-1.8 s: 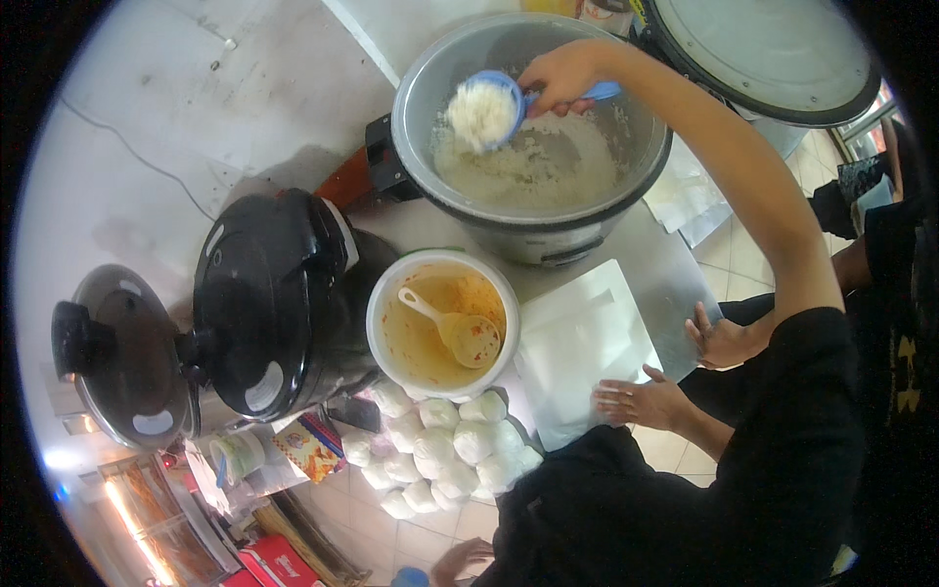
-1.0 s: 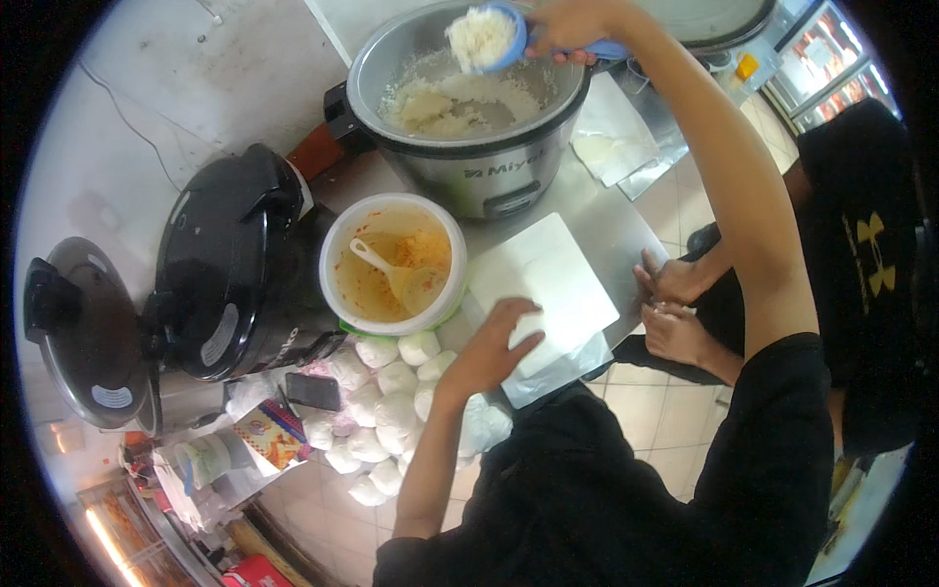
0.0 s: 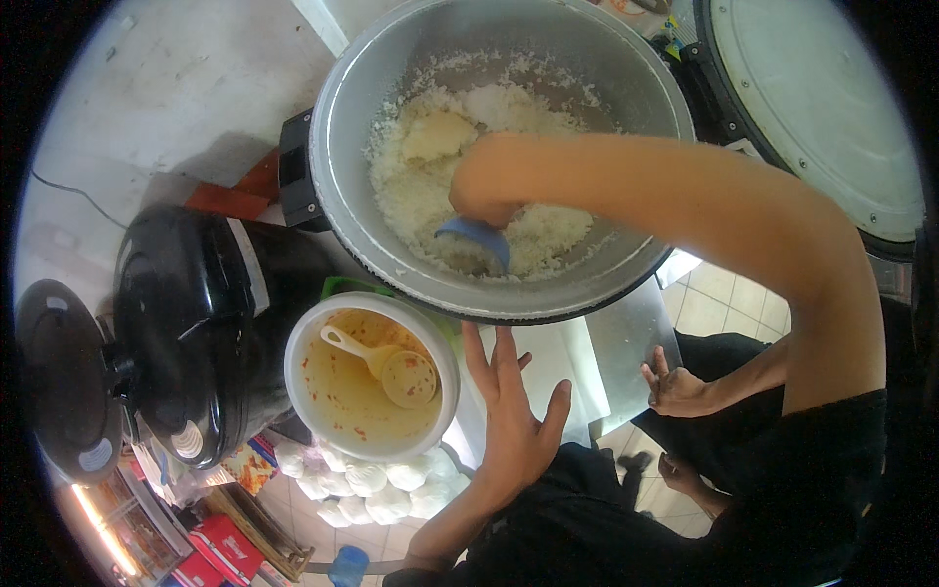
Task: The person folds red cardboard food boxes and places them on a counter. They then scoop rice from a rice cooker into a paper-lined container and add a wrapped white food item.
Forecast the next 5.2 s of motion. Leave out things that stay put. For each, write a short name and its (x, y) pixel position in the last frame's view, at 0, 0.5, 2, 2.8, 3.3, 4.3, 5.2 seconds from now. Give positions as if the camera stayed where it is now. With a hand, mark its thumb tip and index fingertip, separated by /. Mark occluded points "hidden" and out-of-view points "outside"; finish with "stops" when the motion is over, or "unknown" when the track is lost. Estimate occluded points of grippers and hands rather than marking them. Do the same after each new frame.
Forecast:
blue plastic rice scoop: (474, 242) (575, 211) (453, 183) (541, 86) (651, 369) (522, 363) (518, 343)
scooped mound of white rice: hidden hidden (422, 192) (477, 64) (635, 386) hidden hidden
left hand: (560, 382)/(501, 320) (565, 387)/(508, 323) (509, 384)/(444, 317) (515, 396)/(470, 331) (522, 409)/(501, 385) (478, 393)/(478, 378) (466, 366)/(465, 356)
right hand: (510, 214)/(509, 208) (573, 183)/(561, 178) (482, 182)/(458, 165) (546, 129)/(552, 126) (632, 435)/(617, 417) (514, 413)/(529, 381) (530, 404)/(526, 377)

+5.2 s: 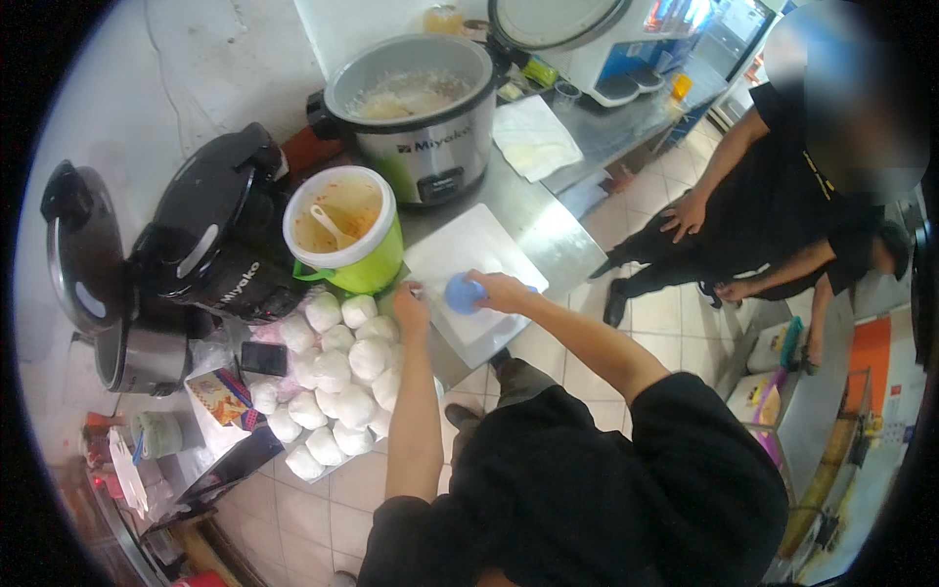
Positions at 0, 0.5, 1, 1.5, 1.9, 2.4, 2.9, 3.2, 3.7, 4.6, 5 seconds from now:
blue plastic rice scoop: (467, 293) (454, 313) (381, 92) (407, 133) stops
left hand: (420, 295)/(417, 286) (419, 306)/(413, 303) (424, 312)/(420, 305) (416, 332)/(413, 326) (435, 352)/(431, 349) (511, 342)/(508, 339) (519, 321)/(517, 317) (461, 290)/(455, 280) (427, 296)/(417, 282) (464, 266)/(460, 265) (465, 271)/(464, 272)
right hand: (477, 306)/(466, 280) (480, 307)/(468, 286) (457, 76)/(460, 49) (478, 97)/(472, 89) (555, 125)/(556, 126) (555, 116)/(564, 103) (559, 114)/(566, 101) (571, 189)/(570, 173) (598, 219)/(592, 213) (571, 217)/(562, 215) (499, 264)/(473, 241)

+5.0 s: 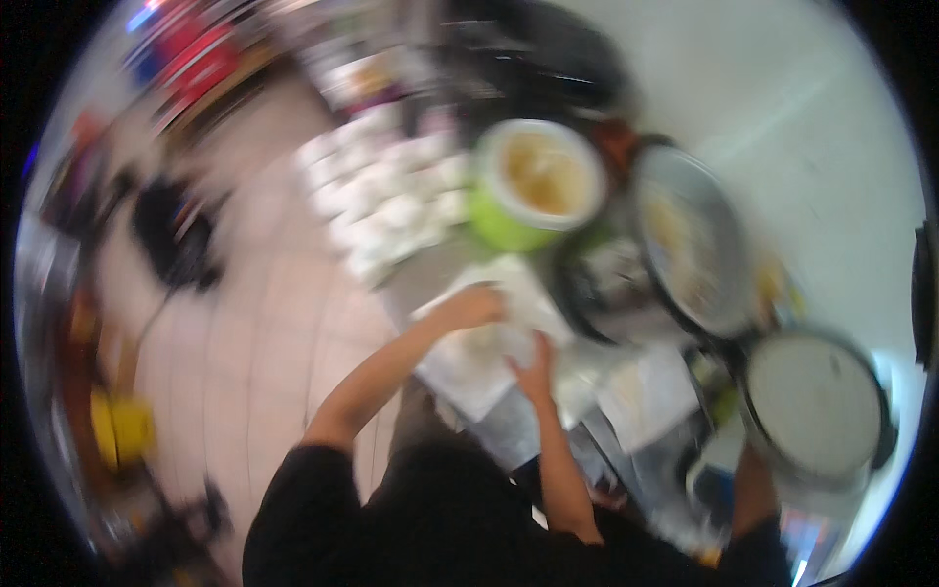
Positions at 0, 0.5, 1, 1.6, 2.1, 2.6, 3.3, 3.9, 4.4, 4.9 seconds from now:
white paper rice wrapper: (487, 338) (481, 327) (469, 337) (485, 355) (478, 342) (484, 336) (474, 336) (510, 305) (477, 272) (446, 266)
left hand: (497, 321)/(496, 321) (489, 293)/(497, 285) (476, 329)/(481, 325) (466, 389)/(487, 347) (451, 344)/(456, 339) (483, 316)/(475, 316) (447, 325)/(460, 321) (478, 305)/(493, 284) (490, 281)/(502, 270) (455, 284)/(452, 252)
right hand: (506, 359)/(531, 332) (497, 338)/(517, 346) (446, 396)/(452, 373) (499, 375)/(499, 368) (510, 355)/(510, 358) (472, 369)/(482, 331) (493, 362)/(496, 356) (514, 339)/(526, 328) (503, 312)/(497, 284) (431, 341)/(447, 297)

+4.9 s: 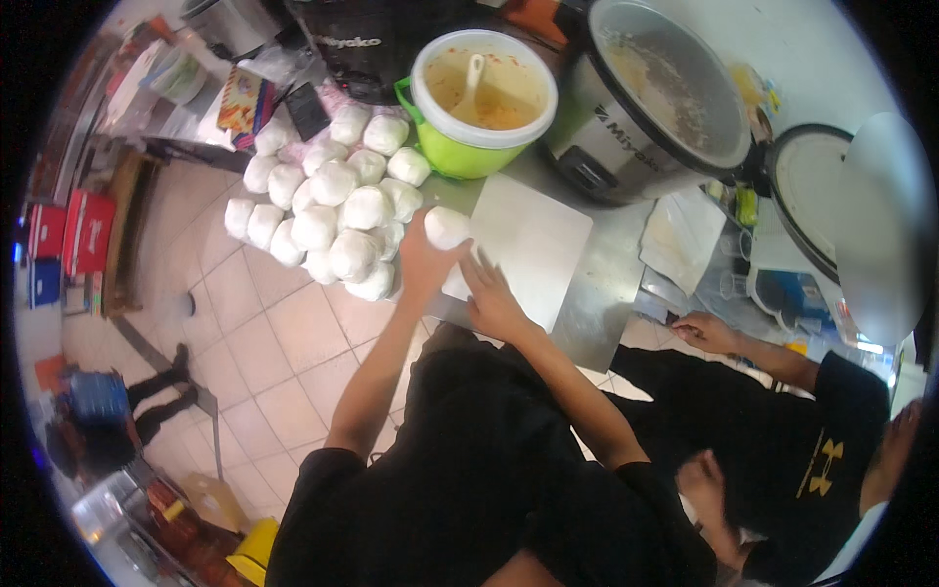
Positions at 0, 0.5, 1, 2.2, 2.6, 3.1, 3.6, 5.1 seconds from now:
white paper rice wrapper: (446, 227) (445, 206) stops
left hand: (464, 238)/(441, 209) (449, 219)/(443, 184) (477, 250)/(478, 231) unknown
right hand: (474, 302)/(464, 253) (522, 385)/(529, 361) (516, 386)/(512, 385) (483, 339)/(481, 339) (440, 315)/(441, 316) (394, 317)/(397, 319) (326, 328)/(340, 331) (417, 299)/(440, 298)

